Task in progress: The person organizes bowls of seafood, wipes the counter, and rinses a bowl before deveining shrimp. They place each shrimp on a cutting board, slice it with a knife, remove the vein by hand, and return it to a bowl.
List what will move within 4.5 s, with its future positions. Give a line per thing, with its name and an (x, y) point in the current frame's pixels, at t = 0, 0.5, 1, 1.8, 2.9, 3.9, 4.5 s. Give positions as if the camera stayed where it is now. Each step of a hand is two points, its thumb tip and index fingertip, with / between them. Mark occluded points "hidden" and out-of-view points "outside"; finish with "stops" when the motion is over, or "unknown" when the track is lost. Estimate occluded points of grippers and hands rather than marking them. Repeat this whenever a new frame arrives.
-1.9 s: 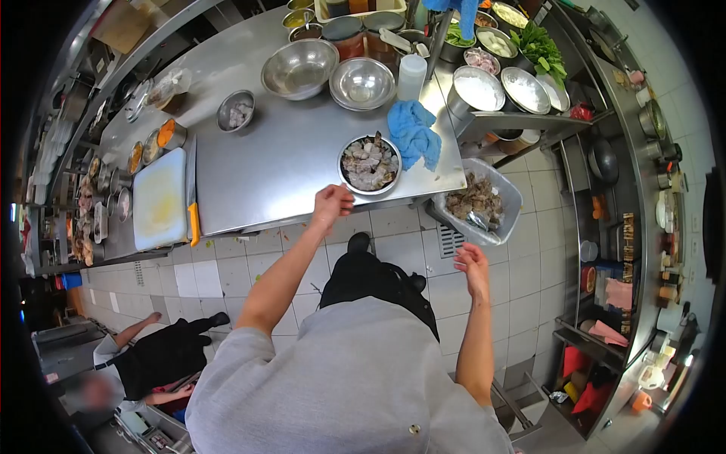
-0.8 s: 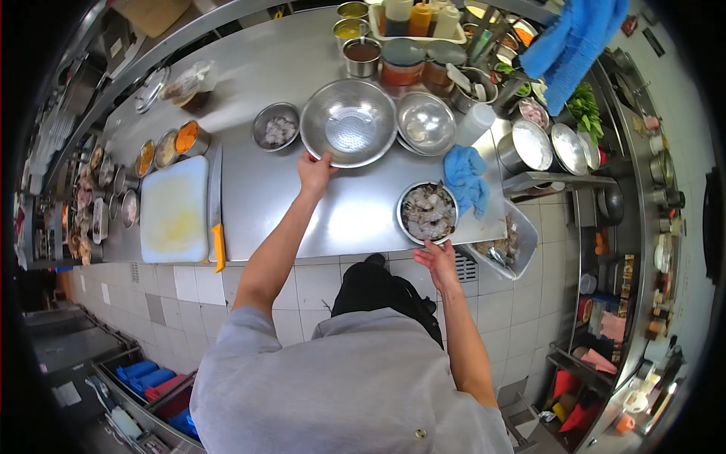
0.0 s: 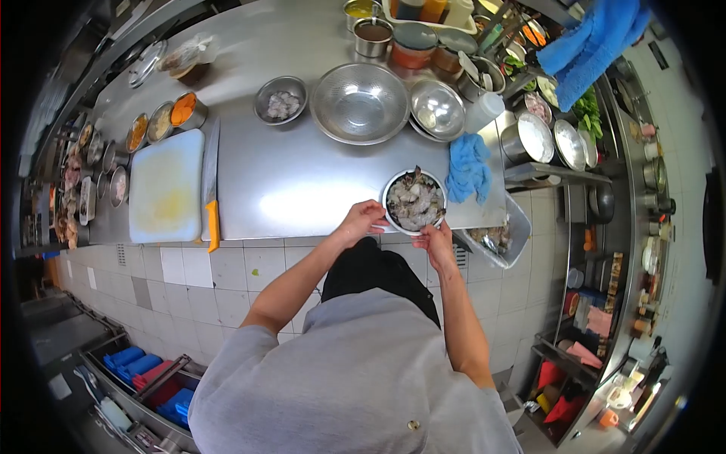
bowl of tail-on shrimp: (414, 201) (370, 204) (330, 174) (289, 108) stops
small steel bowl with a few peeled shrimp: (280, 101) (280, 101) (275, 110) (240, 138) stops
left hand: (384, 210)/(385, 212) (315, 192)/(317, 195) (262, 124)/(259, 129) (240, 202)/(243, 200) (227, 351)/(228, 350) (153, 336)/(155, 336) (136, 322)/(139, 324)
right hand: (424, 228)/(426, 214) (387, 227)/(387, 209) (339, 197)/(340, 185) (326, 209)/(325, 202) (142, 250)/(139, 247) (108, 179)/(103, 176) (94, 171)/(87, 162)

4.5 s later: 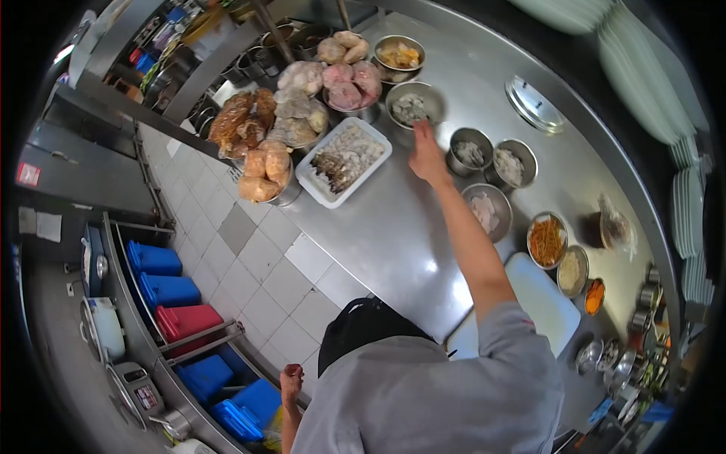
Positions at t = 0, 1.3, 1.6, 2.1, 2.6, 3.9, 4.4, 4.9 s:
wide steel bowl of grey peeled shrimp: (414, 107) (451, 283) stops
straight-sided steel cup: (470, 151) (470, 151) (470, 151) (470, 151) (470, 151) (437, 191) (436, 218) (414, 184)
left hand: (300, 367)/(300, 367) (371, 315)/(374, 304) (438, 311)/(438, 296) (449, 300)/(443, 292) (451, 257)/(450, 240) (420, 199)/(412, 200) (427, 224)/(415, 210) (404, 198)/(406, 191)
right hand: (416, 153)/(415, 124) (473, 348)/(478, 342) (496, 383)/(499, 380) (532, 383)/(534, 379) (523, 372)/(526, 368) (503, 373)/(507, 367) (500, 382)/(504, 377) (514, 396)/(520, 391)

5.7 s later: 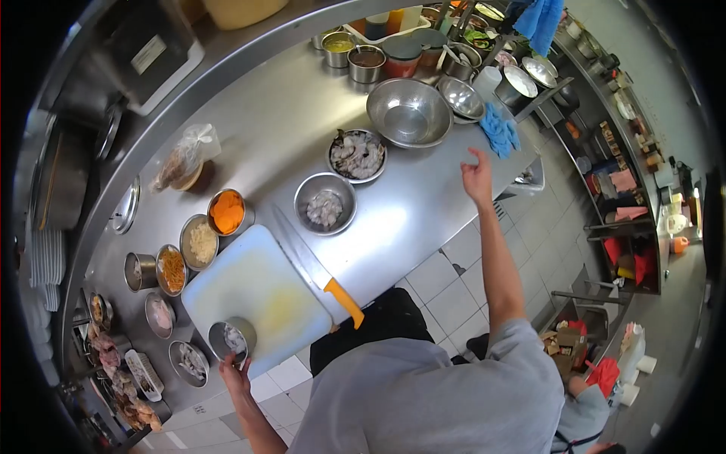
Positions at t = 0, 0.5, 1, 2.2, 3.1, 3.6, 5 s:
straight-sided steel cup: (231, 339) (230, 342) (224, 340) (419, 201) (473, 167) (551, 157) (569, 140)
crumpled blue cloth: (499, 129) (499, 129) (501, 122) (516, 150) (516, 150) (516, 150) (477, 163)
shallow shiny steel bowl: (461, 98) (466, 96) (470, 108) (470, 108) (522, 133) stops
left hand: (229, 353)/(228, 350) (234, 356)/(238, 352) (231, 355)/(233, 348) (420, 216)/(418, 212) (470, 175)/(470, 176) (538, 160)/(532, 161) (475, 191)/(471, 180)
right hand: (466, 163)/(469, 148) (467, 123)/(470, 116) (504, 129)/(512, 120) (491, 122)/(506, 114) (535, 146)/(533, 143) (569, 157)/(547, 140) (578, 140)/(561, 126)

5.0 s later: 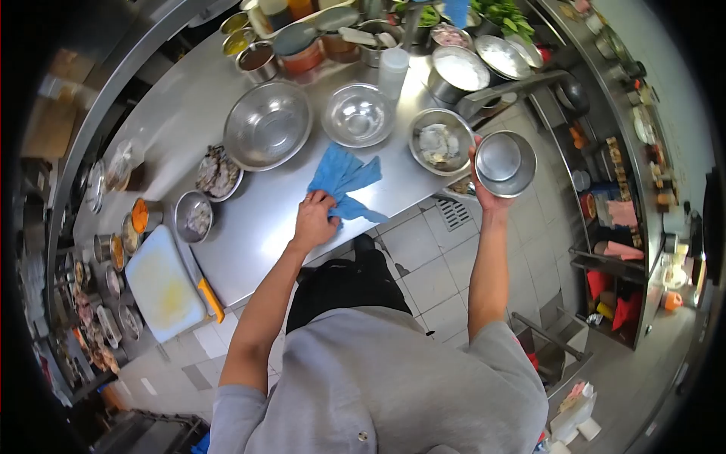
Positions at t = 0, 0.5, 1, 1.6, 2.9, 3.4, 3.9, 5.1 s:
straight-sided steel cup: (505, 163) (303, 242) (170, 335) (139, 339) (129, 337) stops
crumpled blue cloth: (344, 184) (324, 189) (323, 197) (259, 228) (216, 245) (265, 212) stops
shallow shiny steel bowl: (358, 115) (358, 115) (358, 115) (358, 115) (358, 115) (358, 115) (345, 139) (379, 155)
single peeled shrimp: hidden hidden hidden hidden (119, 317) (153, 306) stops
left hand: (337, 218)/(335, 203) (284, 254)/(286, 250) (170, 349)/(174, 346) (140, 345)/(145, 344) (121, 318)/(116, 312) (156, 314)/(149, 304) stops
right hand: (525, 163)/(500, 138) (322, 206)/(307, 218) (314, 213)/(329, 192) (250, 235)/(259, 216) (214, 273)/(213, 260) (290, 211)/(298, 194) (343, 158)/(352, 147) (393, 172)/(418, 178)

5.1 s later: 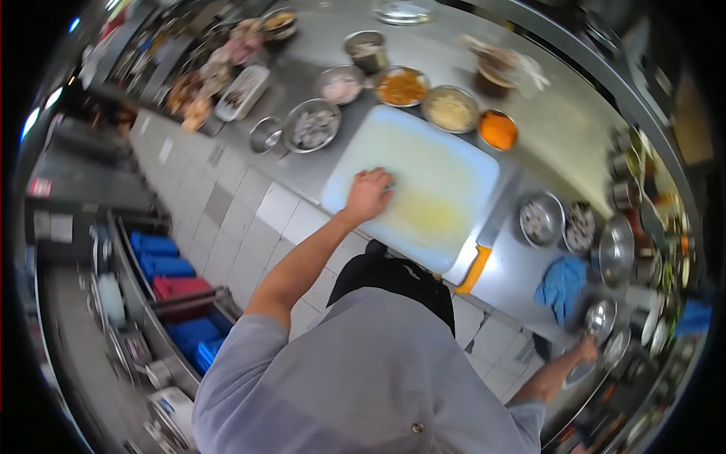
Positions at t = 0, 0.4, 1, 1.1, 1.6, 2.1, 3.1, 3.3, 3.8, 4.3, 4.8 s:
shallow shiny steel bowl: (600, 320) (613, 308) (625, 301) (628, 300) (436, 162) (368, 117) stops
yellow-handled chef's knife: (488, 236) (488, 236) (488, 236) (488, 236) (488, 236) (488, 236) (454, 275) (449, 274) (447, 277) (451, 262) (456, 266)
single peeled shrimp: (388, 184) (383, 179) (388, 177) (389, 178) (391, 187) (393, 186) (435, 220) stops
left hand: (388, 194)/(389, 180) (372, 190)/(369, 176) (380, 187)/(385, 172) (379, 187)/(385, 173) (389, 200)/(390, 185) (391, 197)/(391, 185) (419, 244)/(439, 222) (419, 245)/(441, 222) unknown
right hand: (591, 332)/(593, 348) (612, 321)/(606, 324) (626, 325)/(625, 336) (621, 324)/(622, 325) (453, 178)/(461, 172) (483, 259)/(503, 246) (451, 310)/(464, 291) (447, 309)/(461, 290) (447, 313)/(460, 292) (451, 300)/(463, 278) (462, 302)/(471, 279)

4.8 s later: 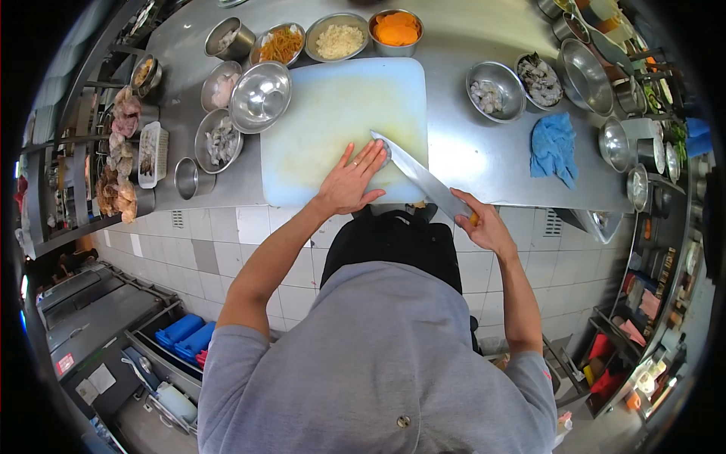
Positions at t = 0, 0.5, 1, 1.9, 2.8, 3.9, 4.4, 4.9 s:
yellow-handled chef's knife: (430, 185) (421, 217) (417, 232) (437, 235) (430, 190) (457, 96) stops
single peeled shrimp: (383, 151) (384, 151) (385, 153) (381, 152) (381, 152) (379, 155) (340, 154) (268, 78)
left hand: (383, 193)/(383, 151) (385, 195)/(383, 150) (385, 196)/(383, 151) (384, 181)/(386, 175) (242, 254)/(228, 245) (357, 156)/(356, 138) (314, 152)/(313, 138) (241, 79)/(242, 70)
right hand: (459, 218)/(454, 190) (446, 260)/(446, 231) (437, 272)/(440, 243) (456, 277)/(461, 251) (459, 231)/(458, 203) (377, 159)/(372, 159) (356, 156)/(352, 159) (443, 213)/(440, 210)

